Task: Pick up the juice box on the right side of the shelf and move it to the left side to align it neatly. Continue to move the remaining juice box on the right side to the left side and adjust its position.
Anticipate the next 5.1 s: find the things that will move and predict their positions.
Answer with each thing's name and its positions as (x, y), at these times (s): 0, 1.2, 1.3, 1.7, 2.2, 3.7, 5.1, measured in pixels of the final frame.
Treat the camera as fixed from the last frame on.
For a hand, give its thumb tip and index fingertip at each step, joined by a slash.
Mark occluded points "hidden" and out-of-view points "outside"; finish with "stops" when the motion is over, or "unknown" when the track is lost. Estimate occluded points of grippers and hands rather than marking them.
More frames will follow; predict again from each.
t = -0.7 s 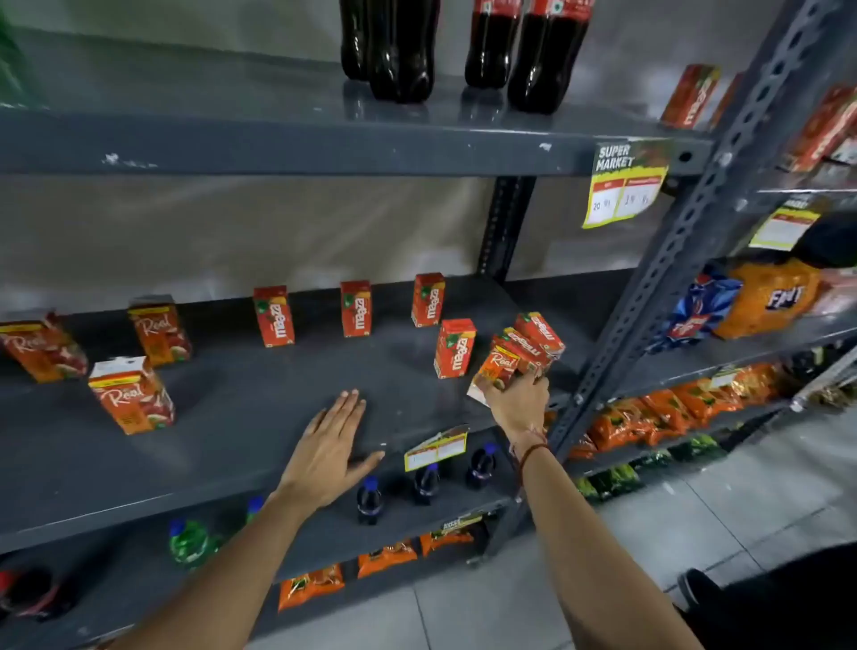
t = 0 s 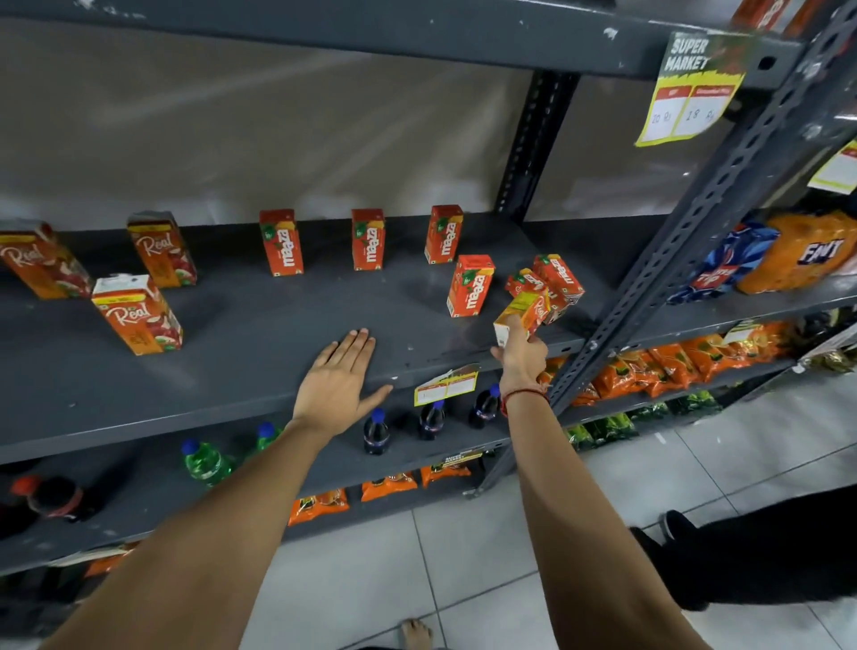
orange Real juice box: (522, 315) (8, 327) stops
red Maaza juice box: (530, 284) (530, 284) (530, 284) (530, 284) (530, 284) (406, 283) (394, 291)
red Maaza juice box: (560, 279) (560, 279) (560, 279) (560, 279) (560, 279) (560, 279) (531, 289)
left hand: (388, 384)/(363, 344) (9, 450)/outside (12, 450)/outside (11, 452)/outside (296, 377)/(282, 356) (403, 379)/(361, 341) (405, 375)/(362, 341)
right hand: (506, 320)/(510, 330) outside/(53, 333) outside/(62, 331) (13, 385)/(63, 342) (379, 338)/(385, 330) (381, 298)/(412, 291) (520, 291)/(528, 307)

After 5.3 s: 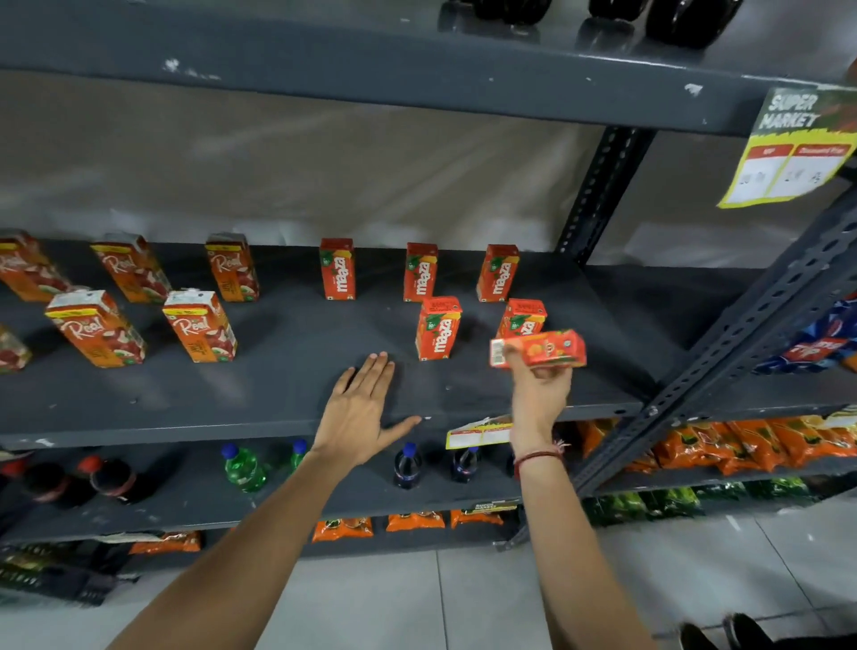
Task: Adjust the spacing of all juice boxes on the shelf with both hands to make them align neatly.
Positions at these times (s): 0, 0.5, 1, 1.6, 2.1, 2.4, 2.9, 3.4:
red Maaza juice box: (538, 350) (348, 324) stops
left hand: (417, 409)/(380, 374) (337, 421)/(306, 387) (354, 371)/(313, 358) (361, 359)/(334, 358) (363, 357)/(330, 352) (361, 357)/(331, 353) (232, 371)/(204, 355) (144, 360)/(76, 346)
right hand: (504, 347)/(538, 346) (321, 343)/(361, 328) (408, 356)/(449, 348) (402, 346)/(437, 338) (440, 355)/(482, 351) (489, 350)/(527, 351) (409, 381)/(427, 379) (168, 366)/(243, 331)

